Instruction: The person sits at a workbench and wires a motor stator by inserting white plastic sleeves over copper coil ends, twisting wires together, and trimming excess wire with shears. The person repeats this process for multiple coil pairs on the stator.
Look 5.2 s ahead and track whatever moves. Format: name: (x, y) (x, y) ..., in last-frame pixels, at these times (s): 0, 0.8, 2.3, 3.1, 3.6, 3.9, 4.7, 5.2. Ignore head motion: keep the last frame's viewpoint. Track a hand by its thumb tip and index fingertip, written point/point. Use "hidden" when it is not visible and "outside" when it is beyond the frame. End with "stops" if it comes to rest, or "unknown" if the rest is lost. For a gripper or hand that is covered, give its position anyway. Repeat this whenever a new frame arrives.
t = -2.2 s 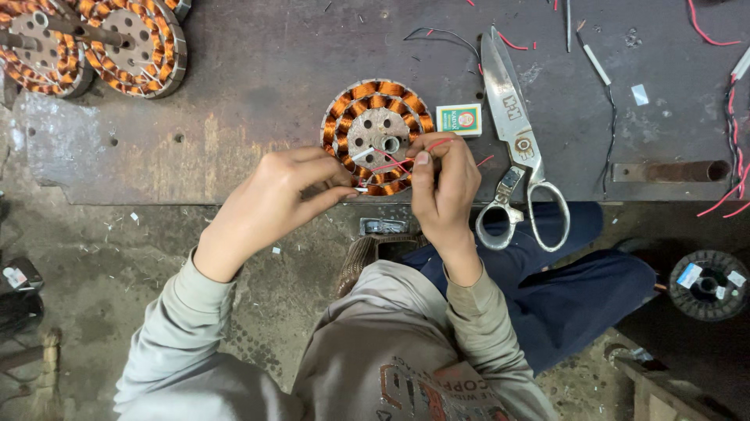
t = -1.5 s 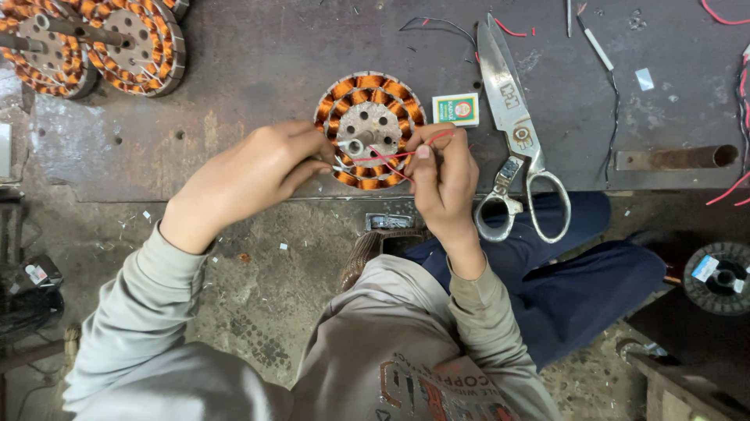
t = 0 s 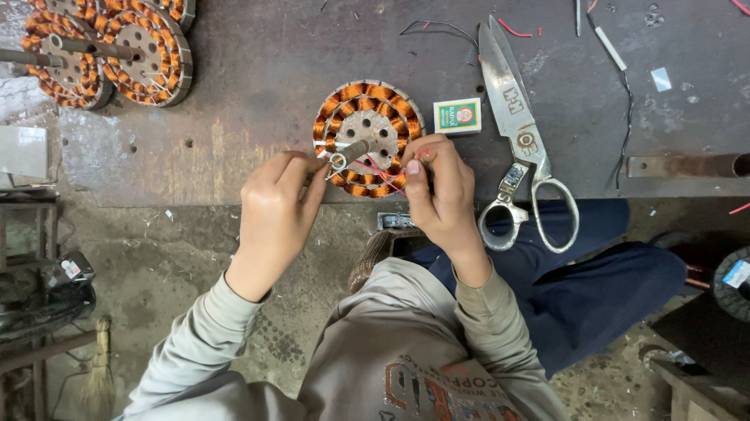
copper-wound motor stator with red leads: (368, 138) (367, 138) (370, 129) (371, 138) (349, 135) stops
thin black wire: (445, 27) (445, 27) (445, 27) outside (533, 341) (628, 345) outside outside
black wire with white sleeve: (622, 72) (622, 72) (622, 72) (622, 72) (622, 72) (622, 72) (622, 72) (734, 30)
left hand: (324, 173)/(314, 169) (301, 176)/(324, 155) (346, 152)/(346, 138) outside (493, 296)/(481, 285) (556, 302)/(548, 290) (579, 81)/(565, 29) outside
right hand: (413, 161)/(420, 163) (422, 155)/(427, 160) (415, 148)/(424, 103) (401, 167)/(420, 104) (572, 347)/(574, 233) outside outside outside

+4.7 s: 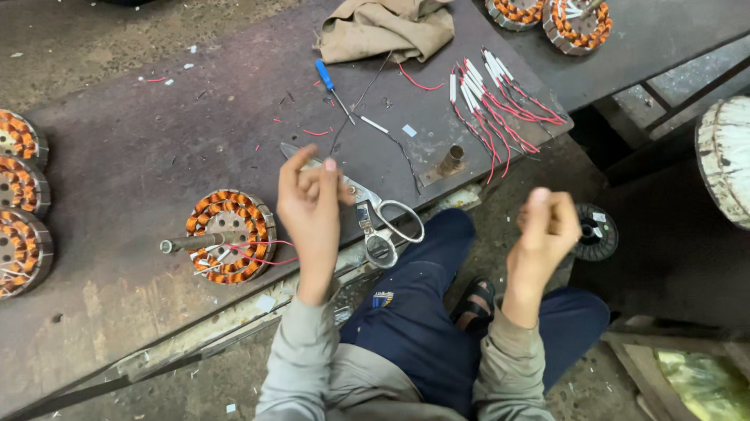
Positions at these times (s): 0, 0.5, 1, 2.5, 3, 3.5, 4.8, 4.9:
thin black wire: (357, 103) (340, 158) stops
black wire with white sleeve: (388, 133) (403, 144) (420, 120) (422, 184) (407, 201) (396, 213) (257, 274) (258, 274)
left hand: (331, 165)/(319, 152) (405, 135)/(398, 120) (418, 133)/(414, 112) (412, 185)/(415, 172) (391, 202)/(382, 187) (384, 220)/(373, 210) (226, 290)/(222, 284) (226, 292)/(221, 287)
right hand: (546, 192)/(538, 214) (499, 181)/(495, 200) (470, 158)/(465, 165) (426, 193)/(426, 197) (422, 210)/(425, 207) (406, 219)/(412, 215) (276, 273)/(277, 268) (279, 272)/(280, 267)

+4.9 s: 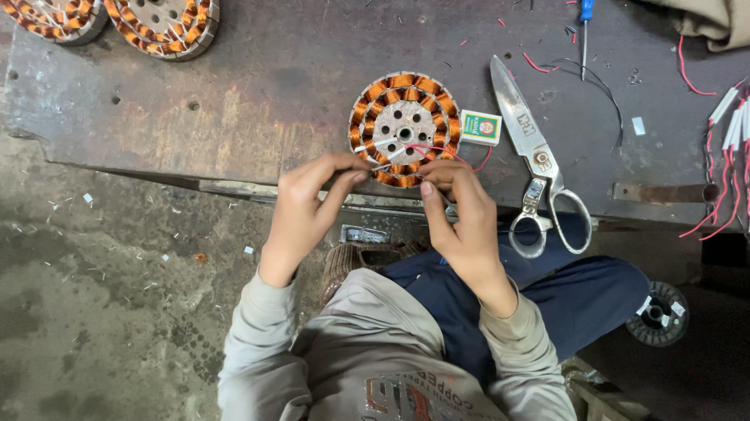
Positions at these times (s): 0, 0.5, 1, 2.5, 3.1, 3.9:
copper-wound motor stator with red leads: (404, 127) (404, 127) (404, 127) (404, 127) (404, 127) (422, 125)
black wire with white sleeve: (402, 173) (435, 196) (396, 187) (388, 193) stops
left hand: (359, 174)/(358, 165) (374, 254)/(368, 218) (373, 188)/(371, 178) (378, 210)/(376, 192) (374, 198)/(367, 189) (369, 190)/(372, 189)
right hand: (427, 186)/(431, 181) (424, 185)/(429, 180) (406, 195)/(408, 184) (396, 196)/(397, 182) (391, 194)/(387, 180) (402, 188)/(391, 177)

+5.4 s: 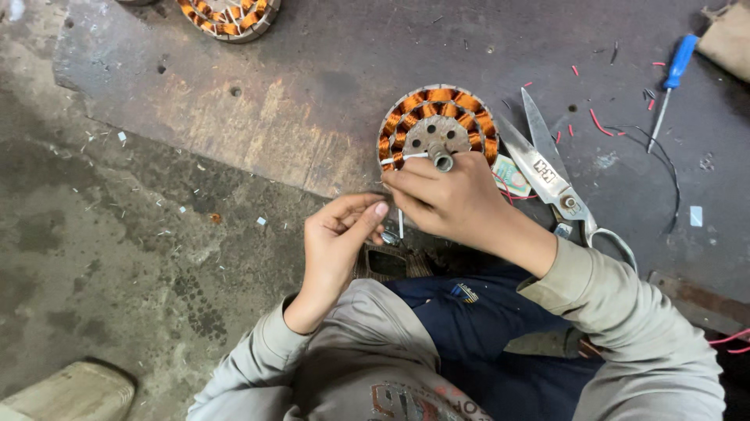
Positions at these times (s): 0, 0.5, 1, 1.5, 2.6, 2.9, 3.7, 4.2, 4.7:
black wire with white sleeve: (400, 220) (400, 215) (408, 214) (412, 214) (419, 219) (421, 219) stops
left hand: (379, 210)/(382, 198) (384, 191)/(378, 177) (398, 208)/(395, 194) (401, 201)/(395, 191) (396, 195)/(390, 185) (406, 207)/(402, 195) (404, 206)/(402, 193) (406, 207)/(402, 197) (402, 198)/(397, 178)
right hand: (394, 195)/(390, 180) (402, 196)/(396, 180) (409, 190)/(404, 176) (409, 197)/(403, 183) (414, 194)/(408, 179) (415, 194)/(410, 180) stops

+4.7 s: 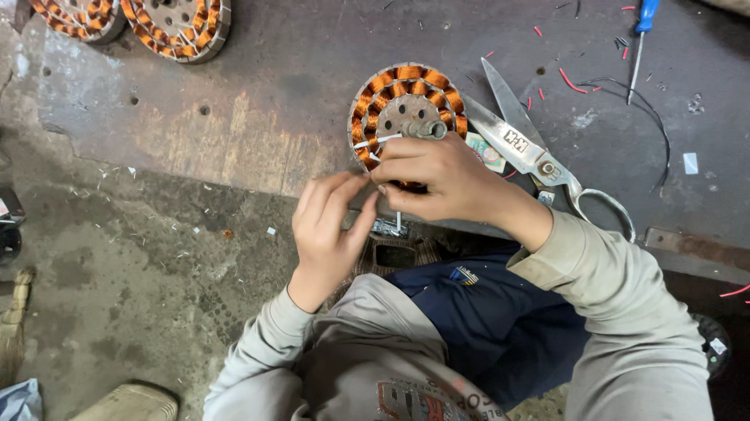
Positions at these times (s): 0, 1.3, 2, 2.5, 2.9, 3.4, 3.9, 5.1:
copper-wound motor stator with red leads: (407, 119) (387, 157) stops
large metal shears: (547, 170) (549, 217) (428, 299) (396, 285) (390, 284) (396, 286) (399, 287) (397, 272)
black wire with white sleeve: (398, 218) (384, 225) (387, 228) (381, 224) (384, 226) (385, 227) (384, 228) (379, 231)
left hand: (371, 197)/(360, 180) (349, 202)/(352, 192) (346, 214)/(347, 202) (334, 201)/(335, 190) (337, 203)/(337, 193) (340, 206)/(342, 196) (340, 208)/(341, 198) (345, 208)/(344, 191)
right hand: (387, 192)/(380, 180) (533, 290)/(570, 266) (402, 346)/(420, 311) (386, 337)/(404, 326) (384, 344)/(395, 340) (391, 346)/(400, 342) (399, 350)/(405, 340) (388, 326)/(409, 326)

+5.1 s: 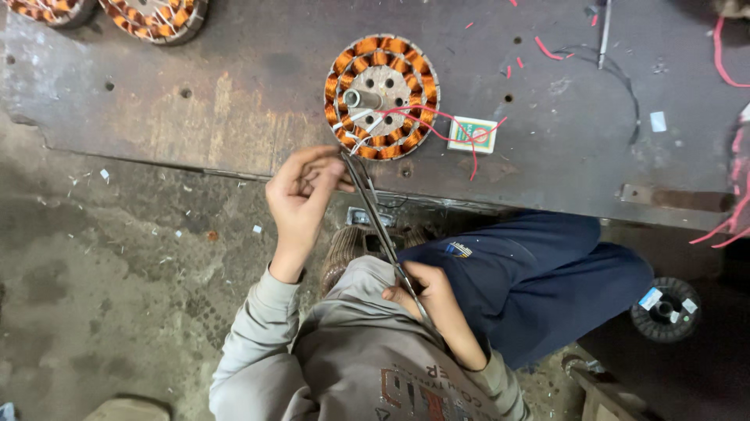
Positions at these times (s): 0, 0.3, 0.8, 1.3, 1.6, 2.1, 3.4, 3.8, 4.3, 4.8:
large metal shears: (386, 240) (387, 240) (386, 239) (389, 235) (384, 218) (378, 208) (603, 134) (547, 110) (552, 115) (552, 115)
black wire with white sleeve: (371, 189) (367, 192) (366, 185) (372, 188) (371, 188) hidden (364, 189) (372, 187) (385, 173) (382, 161)
left hand: (336, 168)/(334, 151) (354, 177)/(345, 159) (338, 167)/(336, 152) (339, 172)/(341, 159) (340, 175)/(341, 164) (342, 177)/(342, 165) (342, 153)/(348, 140) (349, 156)/(343, 147) (352, 149)/(346, 151) (350, 156)/(366, 144)
right hand: (381, 292)/(401, 291) (376, 282)/(403, 284) (380, 282)/(401, 282) (384, 293)/(394, 273) (380, 281)/(393, 257) (375, 275)/(378, 240) (565, 178)/(595, 205) (515, 198)/(553, 173) (391, 181)/(397, 173) (397, 170)/(398, 159)

